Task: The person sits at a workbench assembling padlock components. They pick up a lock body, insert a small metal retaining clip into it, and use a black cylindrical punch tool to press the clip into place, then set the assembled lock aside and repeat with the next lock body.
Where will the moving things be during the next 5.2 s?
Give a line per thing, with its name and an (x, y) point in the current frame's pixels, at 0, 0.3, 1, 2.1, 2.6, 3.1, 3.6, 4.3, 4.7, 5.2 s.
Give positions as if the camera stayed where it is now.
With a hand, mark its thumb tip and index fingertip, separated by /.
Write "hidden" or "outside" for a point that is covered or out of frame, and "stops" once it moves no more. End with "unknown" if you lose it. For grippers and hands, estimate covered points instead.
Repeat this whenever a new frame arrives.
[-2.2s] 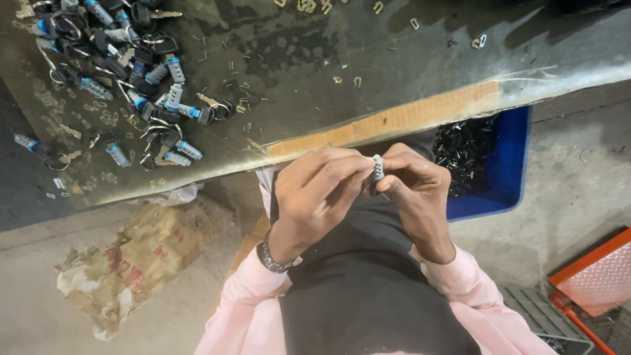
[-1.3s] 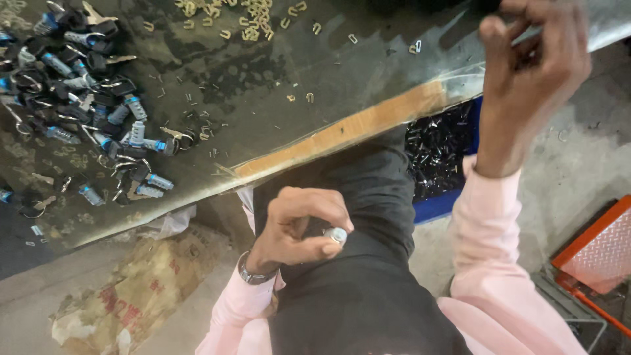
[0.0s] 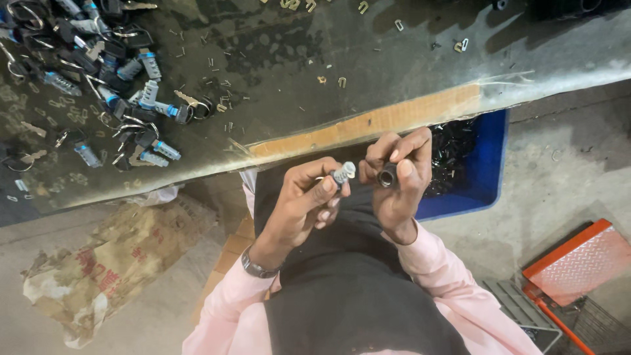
silver lock cylinder with keys: (342, 175) (356, 180) hidden hidden hidden hidden hidden hidden hidden hidden
silver lock cylinder with keys: (149, 94) (149, 94) (149, 94) (306, 153) (405, 170) (359, 172) (361, 181) (357, 178) (365, 168) (367, 172)
small brass retaining clip: hidden hidden hidden hidden hidden hidden (345, 178) (339, 172) (343, 174) (357, 173)
left hand: (330, 181)/(340, 189) (343, 184)/(348, 192) (369, 189)/(376, 193) (287, 171)/(267, 144) (336, 156)/(331, 130) (330, 164)/(336, 150) (331, 180)/(336, 170) (328, 179)/(326, 164) (333, 178)/(333, 166) (349, 179)/(347, 169)
right hand: (408, 159)/(401, 157) (408, 157)/(406, 156) (373, 168)/(380, 183) (347, 180)/(335, 154) (411, 171)/(392, 168) (351, 184)/(357, 168) (353, 203)/(356, 173) (355, 195)/(357, 173) (376, 180)/(359, 175) (374, 188)/(374, 174)

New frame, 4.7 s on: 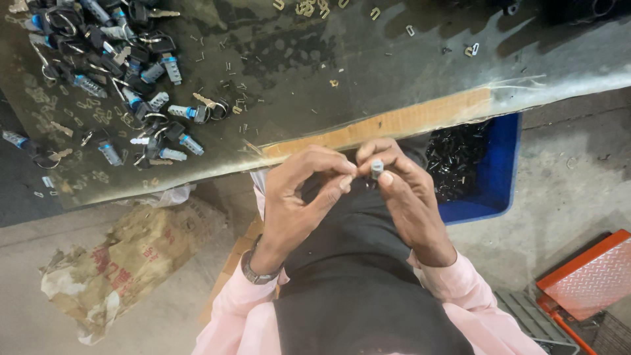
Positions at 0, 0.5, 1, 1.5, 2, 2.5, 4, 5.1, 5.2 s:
silver lock cylinder with keys: (377, 170) (378, 174) (380, 181) (368, 198) (355, 165) (360, 180) hidden hidden hidden
black cylindrical lock housing: hidden hidden hidden hidden (521, 81) (416, 180) hidden hidden hidden
small brass retaining clip: (355, 176) (369, 174) hidden hidden hidden hidden hidden hidden hidden
left hand: (345, 180)/(344, 168) (360, 180)/(359, 170) (368, 187)/(365, 157) (376, 208)/(369, 190) (338, 179)/(360, 159) (351, 197)/(359, 193) (389, 198)/(392, 192) (306, 62)/(311, 23) (285, 22)/outside
right hand: (387, 181)/(370, 177) (386, 190)/(386, 176) (377, 192)/(385, 184) (531, 32)/(567, 26) (510, 88)/(545, 73) (449, 168)/(420, 169) (407, 169)/(412, 192) (347, 151)/(340, 151) (377, 164)/(362, 164)

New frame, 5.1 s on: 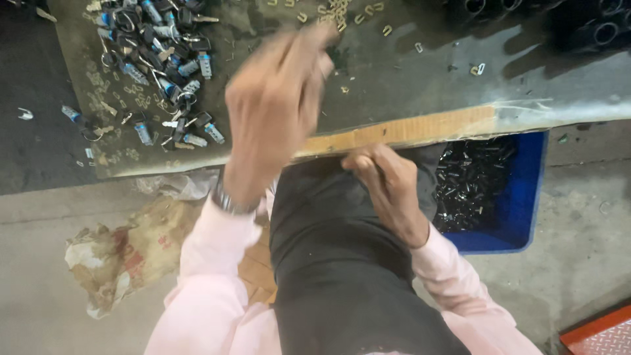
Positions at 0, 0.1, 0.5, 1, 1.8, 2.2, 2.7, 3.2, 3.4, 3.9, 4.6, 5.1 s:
silver lock cylinder with keys: hidden hidden (415, 183) (387, 184) (370, 186) (365, 179) (370, 193) (350, 184) (352, 169) (365, 197) hidden hidden
black cylindrical lock housing: hidden hidden hidden hidden hidden hidden hidden hidden (542, 44) (449, 191) hidden hidden
left hand: (322, 70)/(327, 36) (308, 35)/outside (294, 85)/(314, 56) (331, 164)/(318, 129) (343, 174)/(340, 168) (348, 177)/(346, 168) (367, 195)/(368, 174) (360, 190)/(358, 172) (338, 181)/(357, 161) (353, 194)/(361, 196) (373, 210)/(374, 210) (227, 150)/(219, 135)
right hand: (354, 157)/(348, 156) (382, 172)/(368, 171) (401, 203)/(403, 179) (372, 194)/(368, 163) (368, 198)/(377, 182) (369, 191)/(376, 181) (366, 210)/(381, 193) (499, 27)/(522, 50) (509, 26)/(535, 33) (480, 196)/(443, 178) (390, 187)/(396, 210) (499, 208)/(512, 187)

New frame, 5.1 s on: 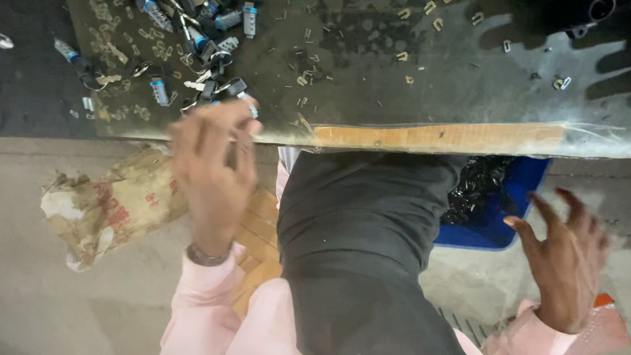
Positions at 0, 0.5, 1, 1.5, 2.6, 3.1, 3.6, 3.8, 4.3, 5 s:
silver lock cylinder with keys: (247, 105) (274, 106) (456, 188) (413, 178) (414, 178) (408, 189) (389, 162) (392, 187) (413, 188) hidden
black cylindrical lock housing: hidden hidden hidden hidden hidden hidden (546, 111) (500, 191) (434, 192) hidden
left hand: (260, 127)/(255, 109) (272, 116)/(261, 115) (399, 150)/(385, 77) (358, 164)/(356, 152) (411, 182)/(417, 173) (399, 193)/(403, 176) (366, 171)/(393, 153) (376, 190)/(402, 172) (390, 187)/(391, 182) (254, 58)/(239, 43)
right hand: (518, 221)/(536, 203) (355, 200)/(387, 153) (435, 185)/(422, 183) (416, 189)/(410, 168) (416, 192)/(416, 181) (553, 124)/(554, 127) (537, 127)/(574, 113) (514, 204)/(502, 177) (455, 188)/(445, 185) (528, 203)/(537, 193)

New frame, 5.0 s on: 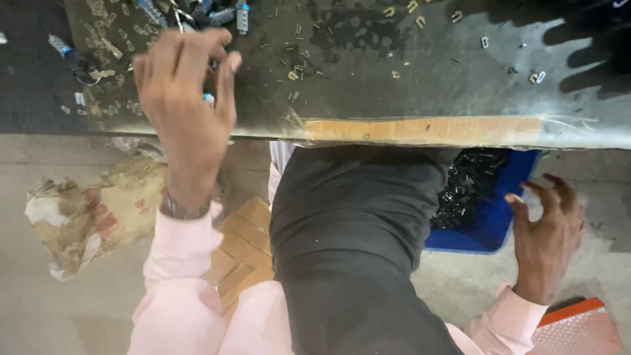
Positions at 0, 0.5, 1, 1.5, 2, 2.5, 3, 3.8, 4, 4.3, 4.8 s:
silver lock cylinder with keys: hidden (274, 43) (436, 175) (425, 168) (399, 174) (386, 173) (403, 168) (408, 165) (406, 164) (411, 170) (397, 178)
small brass retaining clip: hidden hidden hidden hidden hidden hidden (377, 167) (405, 159) (408, 161) hidden hidden
left hand: (246, 54)/(232, 39) (276, 57)/(269, 53) unknown
right hand: (513, 199)/(521, 189) (390, 174)/(422, 148) (432, 179)/(416, 178) (426, 175)/(408, 167) (390, 183)/(390, 159) (379, 181)/(382, 164) (399, 177)/(405, 164) (410, 176)/(415, 169) (408, 176)/(413, 170) (401, 179)/(414, 173) outside

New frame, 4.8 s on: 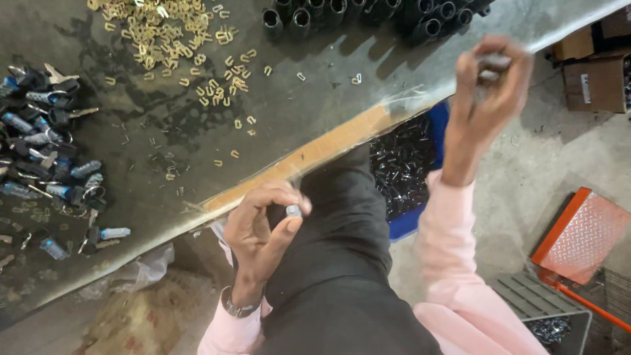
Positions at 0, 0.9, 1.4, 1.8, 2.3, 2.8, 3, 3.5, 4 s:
silver lock cylinder with keys: (293, 211) (306, 225) (297, 238) (310, 251) (322, 244) (330, 240) (327, 238) hidden hidden
black cylindrical lock housing: hidden (363, 202) (332, 236) (335, 237) (338, 237) (341, 237) (337, 235) (319, 245) hidden
left hand: (298, 217)/(288, 200) (294, 234)/(302, 233) (287, 249)/(295, 243) (299, 256)/(291, 253) (310, 260)/(318, 250) (324, 251)/(327, 242) (320, 251)/(324, 241) (301, 259)/(302, 248) (271, 245)/(256, 229)
right hand: (458, 47)/(474, 38) (388, 197)/(359, 185) (357, 223)/(335, 217) (336, 220)/(334, 226) (322, 216)/(330, 231) (334, 211)/(340, 226) (330, 209)/(336, 224) (314, 215)/(321, 231) (421, 155)/(409, 163)

